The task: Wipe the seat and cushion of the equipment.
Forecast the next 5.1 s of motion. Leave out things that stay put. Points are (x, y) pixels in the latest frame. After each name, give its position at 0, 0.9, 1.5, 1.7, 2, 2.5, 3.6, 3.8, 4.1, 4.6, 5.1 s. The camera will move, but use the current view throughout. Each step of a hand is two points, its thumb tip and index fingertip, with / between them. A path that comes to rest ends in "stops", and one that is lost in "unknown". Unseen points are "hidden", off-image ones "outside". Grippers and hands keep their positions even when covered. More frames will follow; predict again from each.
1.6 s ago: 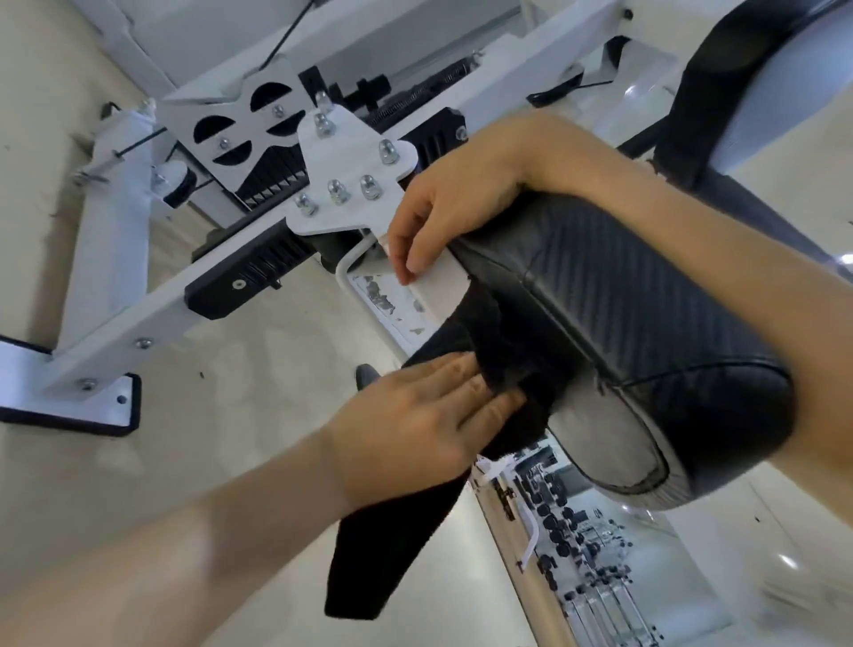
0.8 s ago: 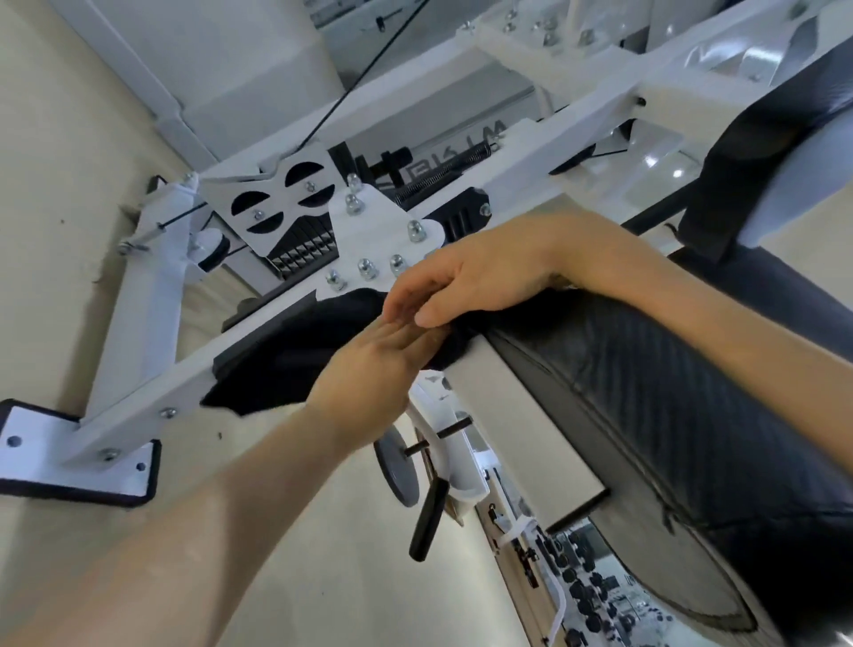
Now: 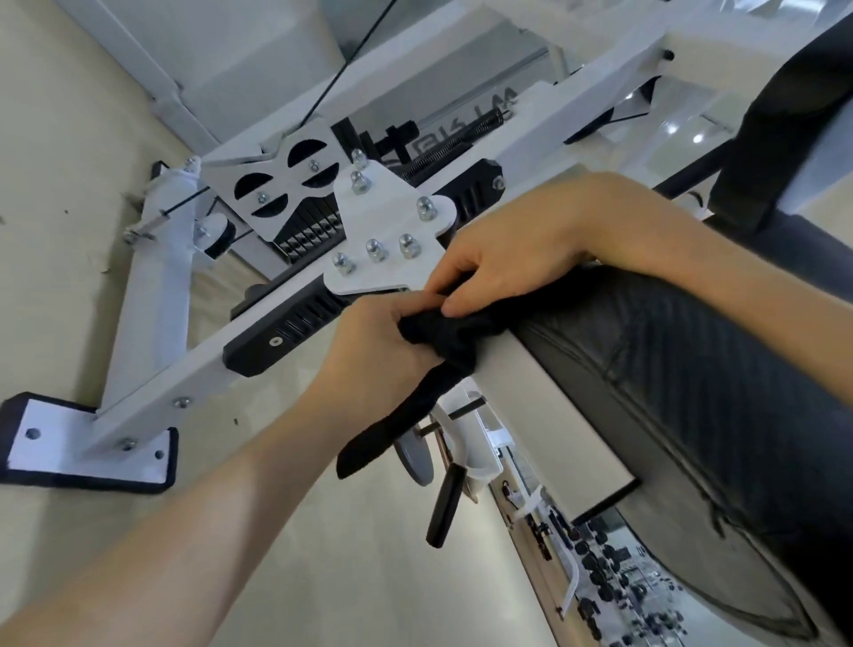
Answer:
black cleaning cloth: (440, 354) (513, 362) (559, 433) (543, 426) (452, 302) (381, 311) (387, 232) (399, 219) (381, 226) (393, 216) (373, 215)
left hand: (444, 346)/(471, 315) (512, 381)/(511, 342) (533, 450)/(555, 395) (508, 429)/(535, 398) (435, 305)/(454, 307) (435, 218)/(437, 189) (373, 236)/(375, 200) (388, 233)/(401, 194) (358, 239)/(380, 225) (384, 222)/(377, 234) (359, 215)/(357, 221)
right hand: (438, 319)/(424, 333) (425, 193)/(452, 232) (424, 271)/(418, 266) (446, 297)/(426, 258) (437, 282)/(425, 256) (436, 213)/(410, 198) (427, 217)/(422, 220) (425, 216)/(419, 225) (405, 227)/(379, 183) (420, 216)/(393, 186) (420, 206)/(399, 168)

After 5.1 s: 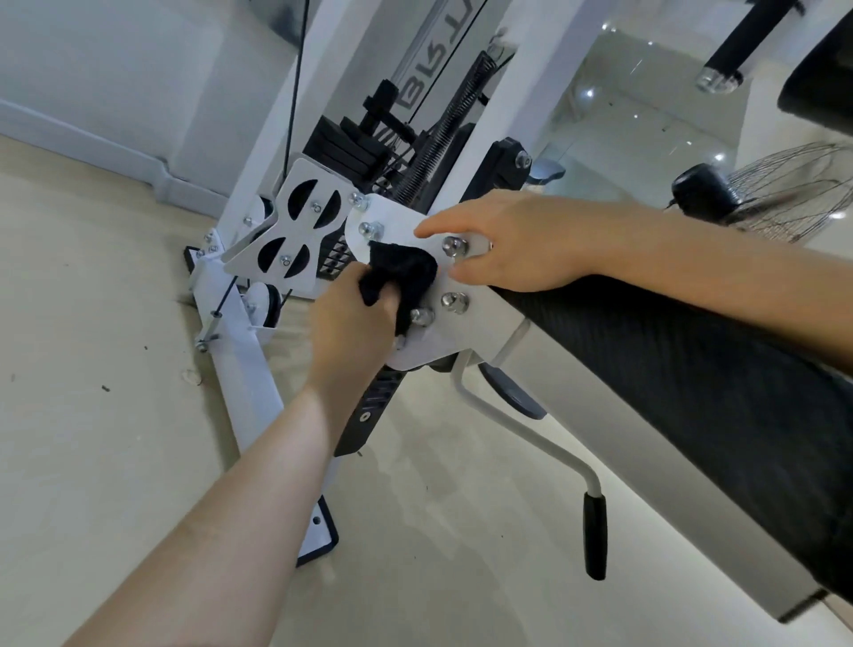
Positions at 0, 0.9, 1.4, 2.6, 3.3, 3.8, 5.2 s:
black cleaning cloth: (400, 273) (375, 322) (522, 419) (517, 447) (380, 297) outside hidden
left hand: (385, 280)/(387, 288) (378, 326)/(364, 310) (490, 450)/(506, 422) (448, 446)/(498, 400) (342, 274)/(351, 271) outside unknown
right hand: (448, 263)/(406, 222) (437, 264)/(411, 251) (435, 270)/(421, 264) (456, 261)/(442, 262) (397, 212)/(397, 270) outside unknown

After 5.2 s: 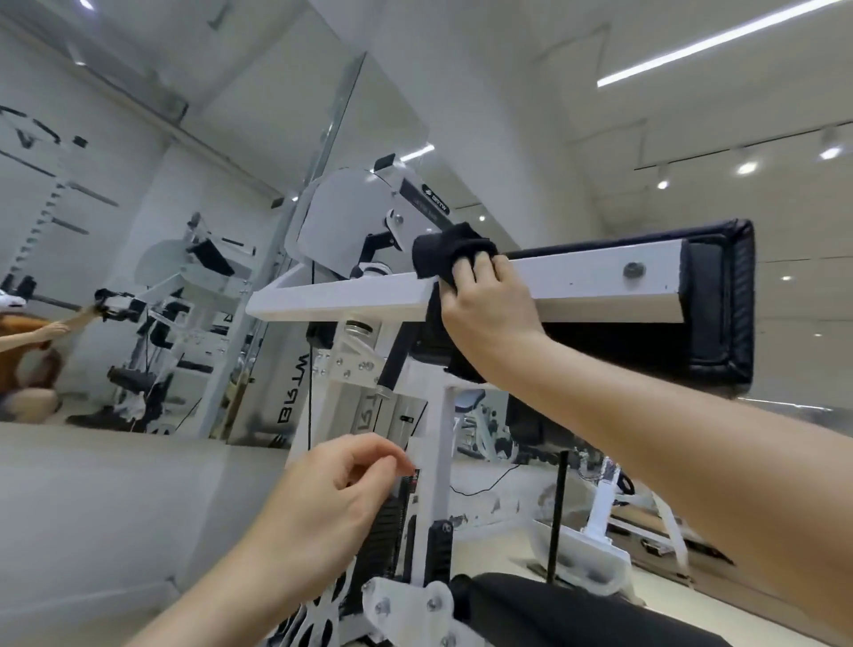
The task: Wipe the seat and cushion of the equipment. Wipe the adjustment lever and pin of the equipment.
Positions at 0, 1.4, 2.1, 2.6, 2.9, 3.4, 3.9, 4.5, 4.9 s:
black cleaning cloth: (450, 256) (717, 576) (742, 313) (690, 357) (666, 366) (599, 408) (537, 446) (541, 389) (569, 388)
left hand: (391, 455)/(420, 473) (728, 539)/(712, 537) (731, 293)/(748, 310) (696, 351)/(692, 345) (686, 365)/(694, 353) (636, 428)/(619, 408) (551, 457)/(548, 435) (563, 417)/(552, 408) (585, 408)/(584, 386)
right hand: (466, 303)/(457, 272) (707, 543)/(699, 541) (738, 312)/(735, 308) (674, 353)/(672, 351) (632, 363)/(626, 359) (589, 420)/(567, 387) (522, 439)/(518, 434) (547, 402)/(545, 375) (571, 405)/(578, 375)

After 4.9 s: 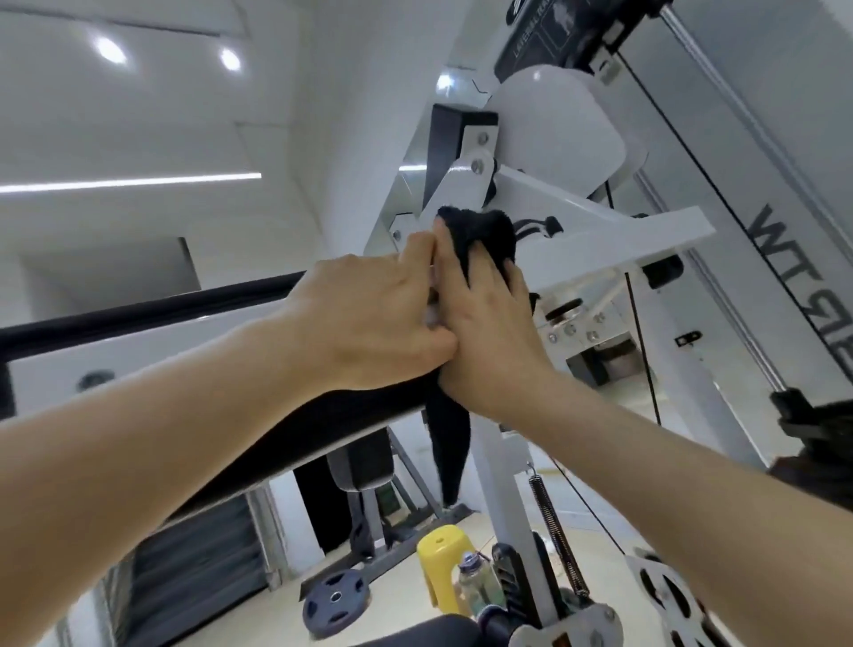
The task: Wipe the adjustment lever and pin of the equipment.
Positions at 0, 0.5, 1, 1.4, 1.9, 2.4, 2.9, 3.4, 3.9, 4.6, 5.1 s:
black cleaning cloth: (467, 267) (468, 329) (466, 306) (466, 313) (480, 303) (456, 330) (430, 331) (346, 441) (289, 456) (233, 482) (88, 555)
left hand: (458, 313)/(434, 251) (450, 309)/(420, 233) (389, 340)/(370, 271) (340, 339)/(343, 286) (342, 332)/(340, 293) (311, 368)/(254, 296) (250, 404)/(237, 272) outside outside (156, 450)/(91, 313) outside
right hand: (439, 345)/(442, 218) (467, 355)/(438, 221) (433, 349)/(431, 254) (428, 357)/(442, 257) (447, 350)/(455, 256) (422, 352)/(425, 253) (395, 362)/(404, 232) (233, 405)/(242, 271) (214, 451)/(124, 279) (193, 504)/(81, 281) (33, 478)/outside

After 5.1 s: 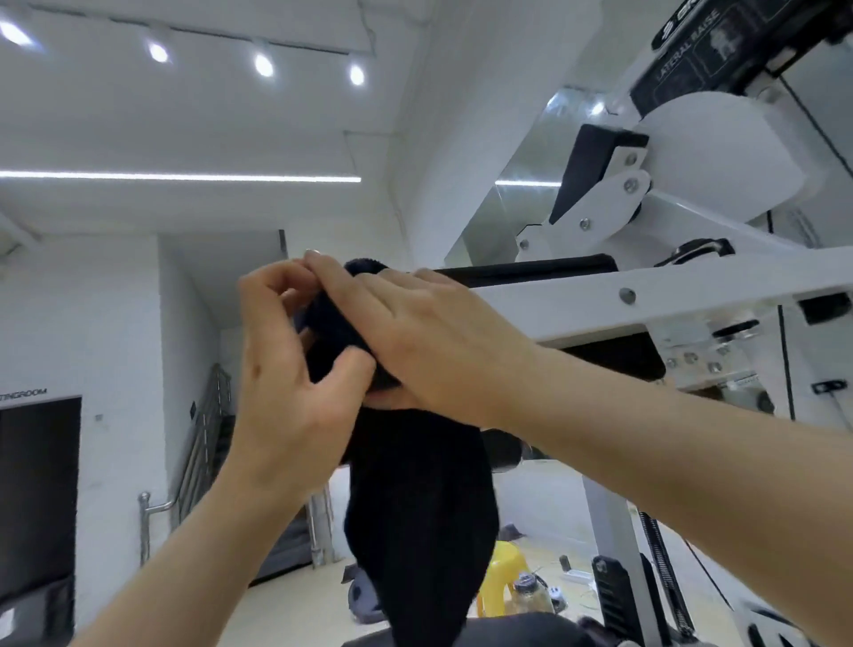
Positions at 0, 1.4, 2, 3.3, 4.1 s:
black cleaning cloth: (413, 447) (704, 352) (805, 313) (766, 295) outside
left hand: (369, 353)/(341, 278) (655, 296)/(667, 253) (703, 311)/(697, 243) (756, 322)/(724, 250) outside
right hand: (348, 389)/(327, 254) (664, 326)/(667, 260) (757, 307)/(753, 239) (783, 339)/(776, 322) outside

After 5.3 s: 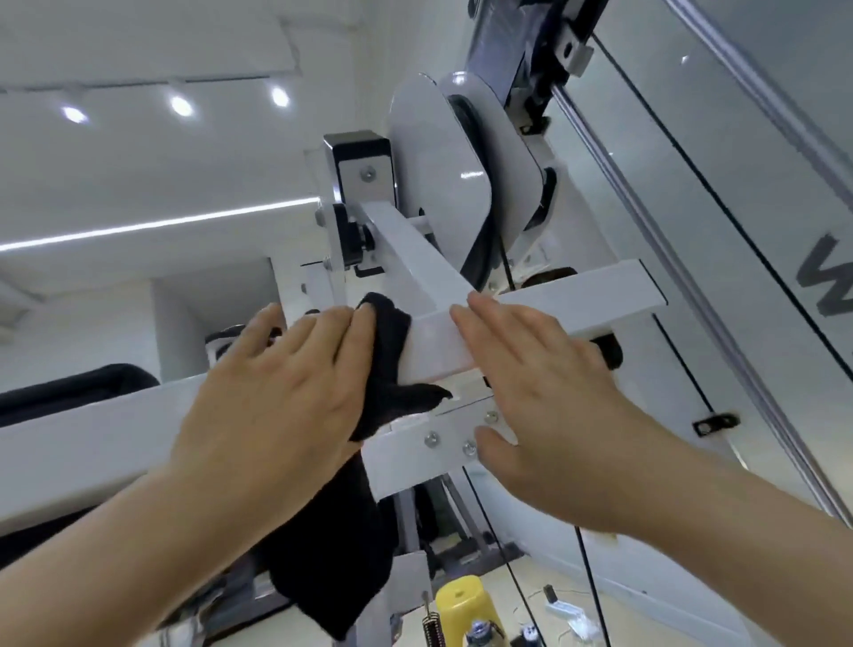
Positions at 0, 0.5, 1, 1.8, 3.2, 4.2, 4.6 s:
black cleaning cloth: (360, 434) (434, 440) (465, 381) (523, 275) (511, 270) (368, 314) (330, 297)
left hand: (368, 417)/(359, 327) (452, 383)/(430, 347) (426, 405)/(415, 387) (365, 369)/(419, 340) (353, 326)/(401, 330) (333, 318)/(337, 314) (355, 285)/(334, 314)
right hand: (472, 406)/(451, 295) (457, 282)/(439, 285) (456, 335)/(462, 286) (581, 270)/(569, 249) (555, 253)/(554, 264) (371, 301)/(411, 325) (356, 291)/(332, 298)

